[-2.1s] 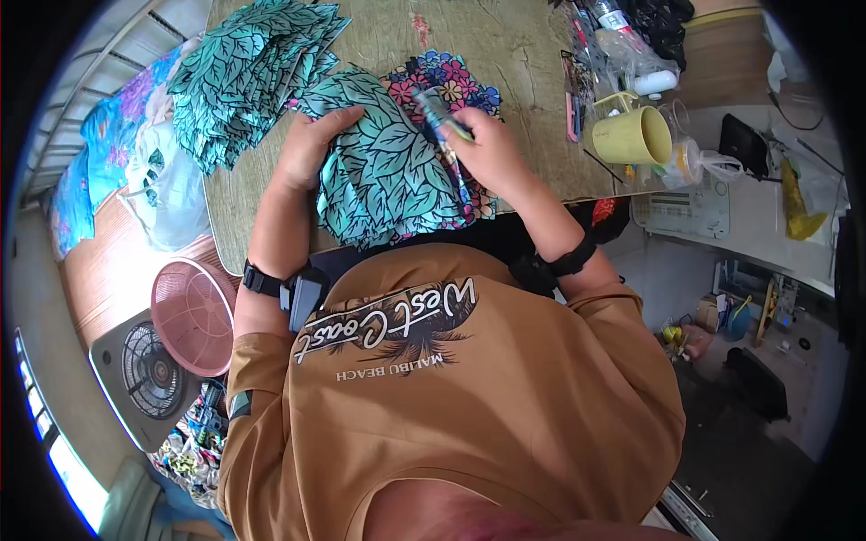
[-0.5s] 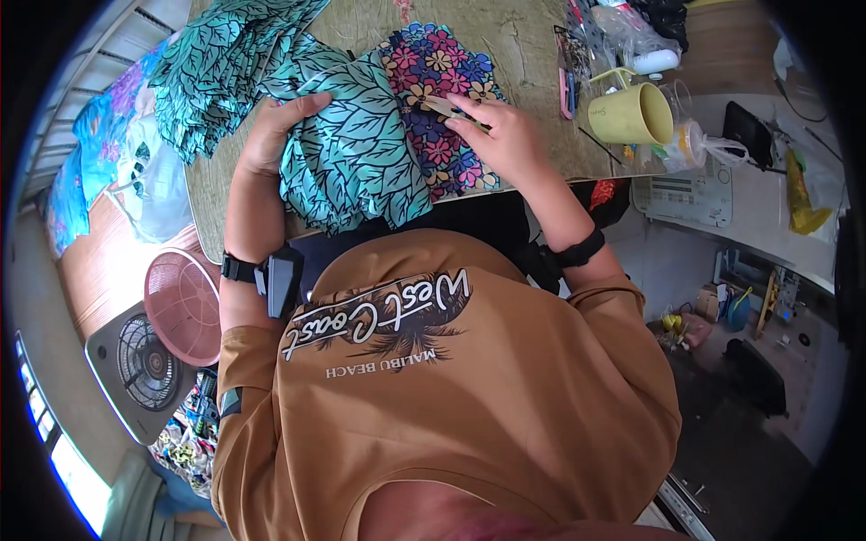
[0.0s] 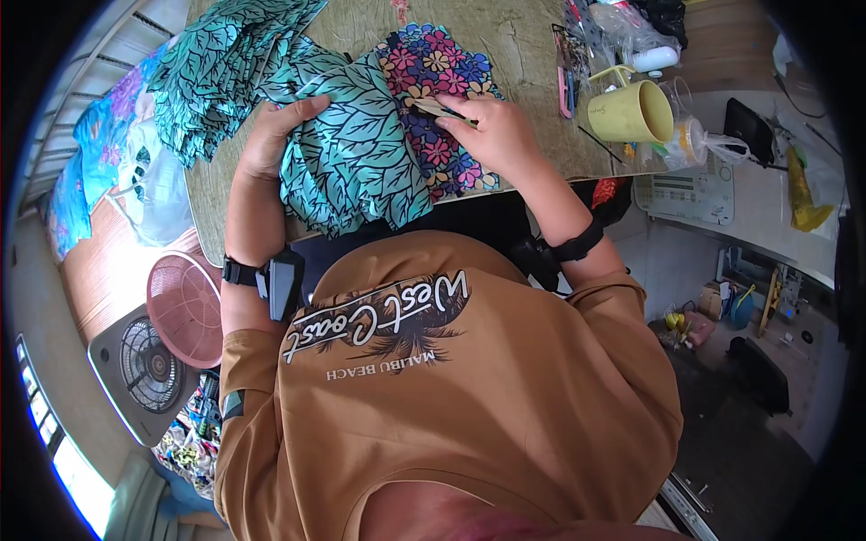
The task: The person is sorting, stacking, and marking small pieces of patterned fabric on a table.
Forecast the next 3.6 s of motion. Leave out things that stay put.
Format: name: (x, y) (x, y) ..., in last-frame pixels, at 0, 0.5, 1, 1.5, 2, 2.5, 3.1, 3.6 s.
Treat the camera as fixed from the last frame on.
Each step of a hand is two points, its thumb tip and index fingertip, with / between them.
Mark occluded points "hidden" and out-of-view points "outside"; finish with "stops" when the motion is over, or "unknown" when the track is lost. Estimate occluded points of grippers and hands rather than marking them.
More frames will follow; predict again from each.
thread snips: (445, 112) (447, 111) (448, 111) (493, 75) (481, 73) (420, 81) (334, 166) (393, 139)
floral and leaf-print fabric piece: (440, 108) (440, 108) (440, 108) (440, 108) (443, 102) (433, 95) (346, 174) (366, 158)
right hand: (439, 122)/(438, 96) (441, 120)/(441, 98) (440, 120)/(442, 99) (470, 84)/(480, 69) (475, 76)/(483, 71) (403, 90)/(415, 71) (344, 174)/(337, 152) (378, 166)/(374, 132)

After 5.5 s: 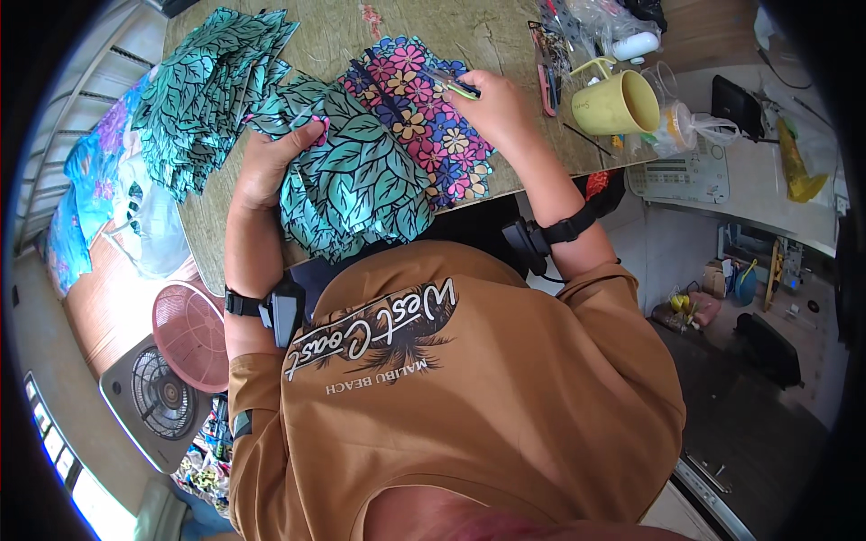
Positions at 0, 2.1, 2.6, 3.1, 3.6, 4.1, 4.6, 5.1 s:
thread snips: (455, 87) (440, 127) (440, 126) (456, 105) (474, 85) (458, 85) (353, 151) (343, 194)
floral and leaf-print fabric piece: (426, 119) (357, 166) (353, 170) (350, 173) (346, 177) (346, 172) hidden hidden
floral and leaf-print fabric piece: hidden (425, 117) (425, 117) (425, 117) (425, 117) (425, 131) (361, 170) (338, 183)
right hand: (447, 96)/(462, 85) (434, 138)/(434, 114) (435, 137)/(434, 112) (443, 119)/(450, 97) (459, 92)/(476, 78) (443, 84)/(445, 73) (347, 149)/(331, 132) (358, 190)/(336, 181)

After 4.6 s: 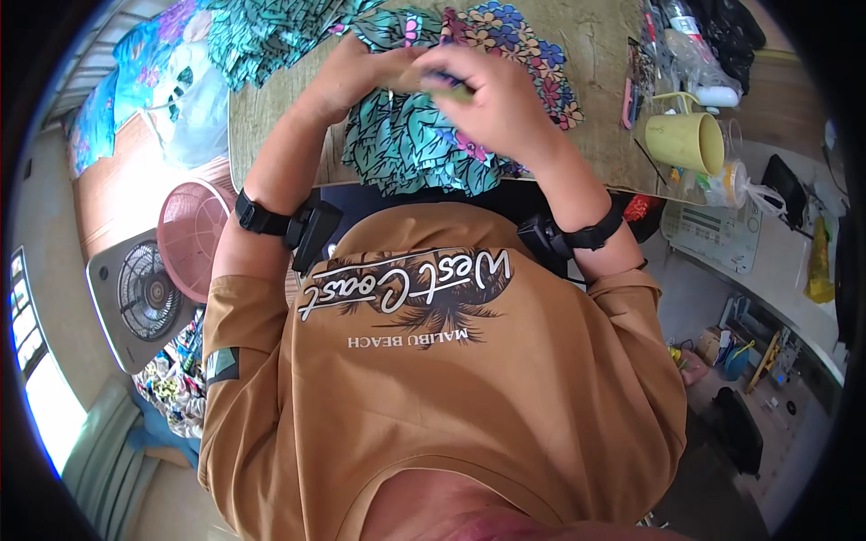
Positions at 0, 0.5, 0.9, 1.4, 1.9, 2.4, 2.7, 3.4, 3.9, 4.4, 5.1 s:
thread snips: (440, 87) (412, 127) (553, 84) (549, 93) (541, 85) (537, 73) (547, 59) (553, 63) (552, 68) (547, 49) (525, 31)
stack of teal leaf-print fabric pieces: (413, 115) (414, 111) (416, 105) outside outside stops
floral and leaf-print fabric piece: (453, 101) (417, 110) (425, 98) outside hidden hidden hidden hidden hidden hidden hidden
floral and leaf-print fabric piece: (528, 68) (528, 68) (528, 68) (528, 68) (528, 68) (528, 68) (528, 68) (528, 68) (528, 68) (502, 61) (494, 71)
left hand: (418, 55)/(421, 43) (422, 64)/(419, 49) (408, 59)/(415, 49) outside outside (118, 188)/(120, 167) (281, 361)/(282, 349) (327, 281)/(293, 253) (451, 9)/outside (471, 28)/(462, 14) (444, 52)/(451, 24)
right hand: (434, 84)/(425, 61) (428, 128)/(411, 111) (532, 86)/(542, 66) (531, 95)/(538, 75) (527, 93)/(534, 72) (521, 79)/(525, 58) (530, 68)/(529, 46) (538, 70)/(537, 48) (536, 75)/(537, 54) (532, 56)/(535, 43) (520, 38)/(517, 31)

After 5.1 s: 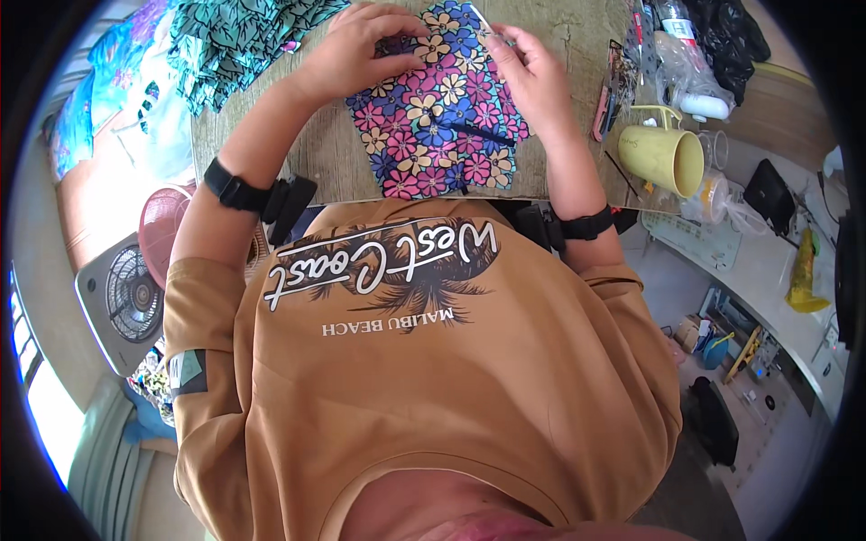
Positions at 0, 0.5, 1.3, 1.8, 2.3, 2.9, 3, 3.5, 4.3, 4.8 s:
thread snips: (495, 35) (466, 98) (484, 75) (462, 80) (339, 182) (338, 189) (339, 188) (343, 172) hidden hidden
floral and leaf-print fabric piece: (436, 108) (401, 116) stops
left hand: (407, 64)/(415, 32) (400, 55)/(418, 26) (394, 58)/(406, 34) outside outside (436, 15)/(435, 7) (440, 31)/(441, 19) outside (390, 68)/(394, 58) (420, 117)/(431, 88)
right hand: (488, 45)/(489, 34) (464, 111)/(458, 80) (466, 89)/(466, 64) (439, 91)/(442, 64) (346, 192)/(298, 162) (339, 199)/(308, 161) (340, 201)/(307, 164) (335, 190)/(312, 153) (505, 6)/(505, 1) outside

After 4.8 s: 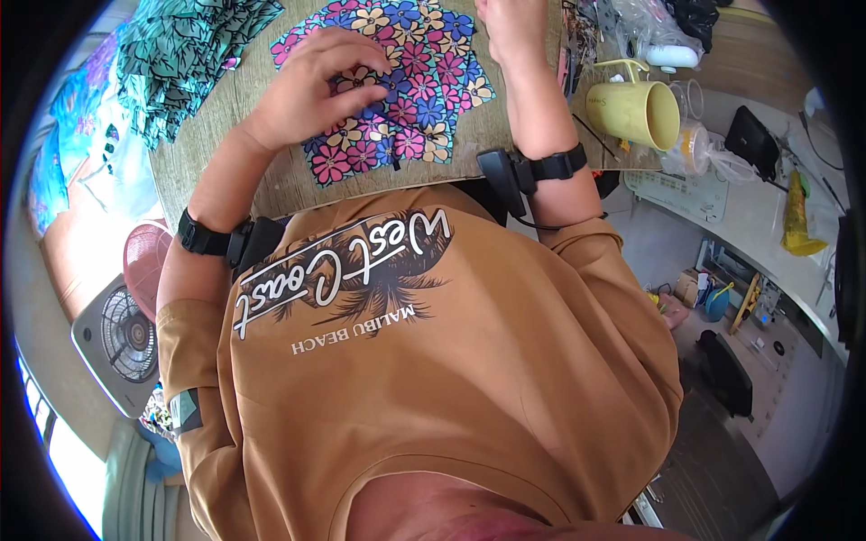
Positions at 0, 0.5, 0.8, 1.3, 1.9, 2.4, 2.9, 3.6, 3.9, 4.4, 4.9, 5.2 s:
thread snips: hidden hidden hidden (446, 6) (398, 89) (402, 84) (450, 25) (403, 22) (339, 103) (430, 76) (423, 82) (422, 81)
floral and leaf-print fabric piece: (390, 89) (390, 89) (390, 89) (390, 89) (390, 89) (390, 89) (390, 89) (365, 92) (363, 112) (345, 115) stops
left hand: (379, 90)/(387, 58) (459, 169)/(454, 142) (453, 158)/(450, 141) (331, 54)/(332, 34) (335, 62)/(339, 33) (335, 58)/(337, 31) (333, 57)/(334, 29) (334, 62)/(332, 22) (336, 80)/(338, 43) (314, 91)/(311, 84) stops
right hand: outside outside outside (426, 12)/(426, 2) (399, 102)/(374, 72) (401, 95)/(377, 67) (425, 41)/(426, 15) (387, 33)/(399, 13) (332, 121)/(324, 91) (430, 89)/(424, 59) (423, 96)/(412, 69) (421, 95)/(411, 69)

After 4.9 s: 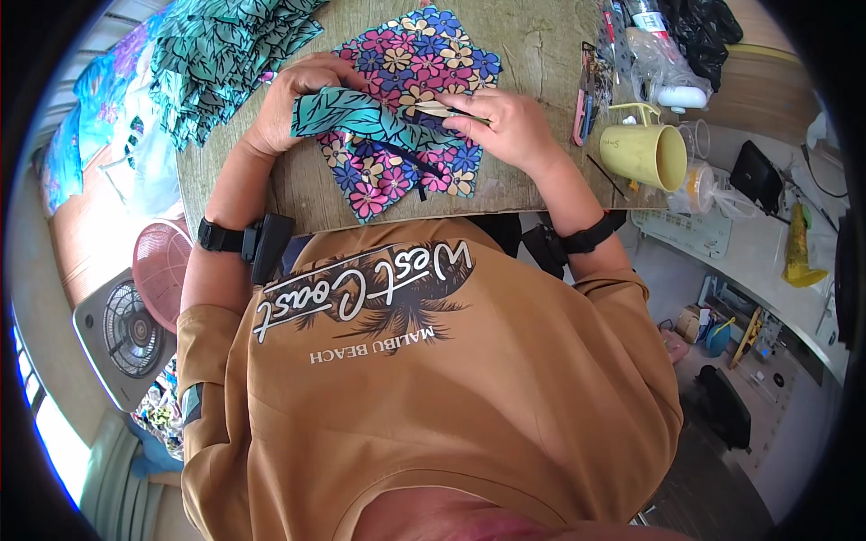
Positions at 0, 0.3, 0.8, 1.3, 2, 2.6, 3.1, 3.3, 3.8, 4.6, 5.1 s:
thread snips: (449, 111) (448, 110) (486, 56) (468, 56) (456, 93) (455, 99) (454, 101) (463, 90) (463, 43) (396, 125) (451, 102)
floral and leaf-print fabric piece: (379, 137) (379, 137) (379, 134) (378, 130) (369, 169) (369, 175) (368, 176) (370, 176) (371, 175) (371, 183) (358, 192)
floral and leaf-print fabric piece: (417, 76) (417, 76) (423, 84) (421, 85) (360, 128) (369, 134) (368, 135) (370, 134) (375, 131) hidden hidden
floral and leaf-print fabric piece: hidden hidden hidden hidden (410, 77) (410, 77) (410, 77) (410, 77) (421, 80) (389, 142) (375, 140)
left hand: (350, 112)/(343, 104) (351, 111)/(340, 103) (354, 108)/(344, 97) (359, 104)/(364, 70) (331, 109)/(321, 105) (339, 106)/(338, 105) (342, 105)/(331, 105) (343, 104)/(316, 109) (348, 106)/(345, 99) (352, 113)/(362, 78) (346, 128)/(341, 101)
right hand: (448, 124)/(439, 97) (446, 123)/(438, 97) (469, 60)/(484, 43) (452, 66)/(465, 51) (445, 105)/(452, 74) (448, 114)/(447, 88) (448, 112)/(445, 87) (452, 103)/(454, 80) (454, 51)/(472, 41) (388, 143)/(384, 117) (447, 114)/(442, 86)

